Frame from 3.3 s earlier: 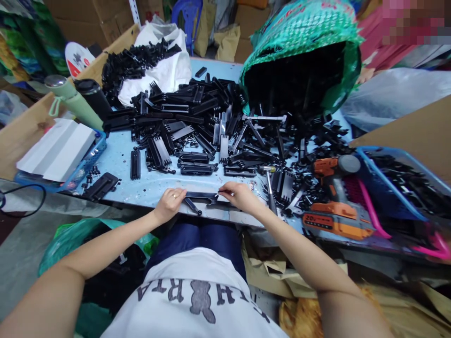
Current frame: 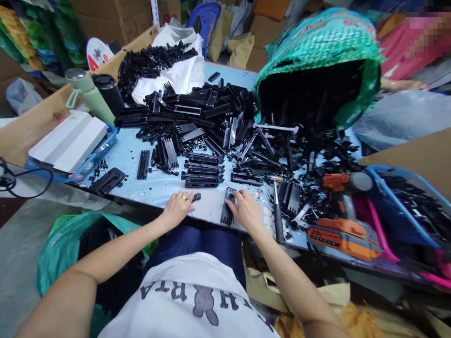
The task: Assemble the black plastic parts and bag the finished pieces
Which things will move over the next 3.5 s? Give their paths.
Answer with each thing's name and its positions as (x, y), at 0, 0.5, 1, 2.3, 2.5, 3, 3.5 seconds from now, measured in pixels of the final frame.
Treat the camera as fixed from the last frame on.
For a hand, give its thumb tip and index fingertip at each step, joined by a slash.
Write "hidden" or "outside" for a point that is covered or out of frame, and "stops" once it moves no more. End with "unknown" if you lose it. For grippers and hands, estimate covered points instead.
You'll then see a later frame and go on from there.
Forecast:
black slotted plastic plate: (228, 207) (222, 204) (219, 197) (225, 217) (224, 217) (234, 210) (241, 215)
black plastic bar with hinged arm: (192, 197) (209, 194) (206, 187) (202, 201) (200, 202) (213, 199) (213, 199)
left hand: (192, 205)/(194, 196) (208, 198)/(212, 188) (213, 195)/(218, 183) (220, 210)/(222, 201) (224, 221)/(220, 202) (236, 178)/(241, 173) (235, 167)/(236, 169)
right hand: (229, 202)/(231, 195) (225, 196)/(220, 187) (219, 203)/(220, 185) (231, 222)/(234, 219) (230, 218)/(234, 214) (236, 214)/(240, 210) (289, 176)/(283, 171)

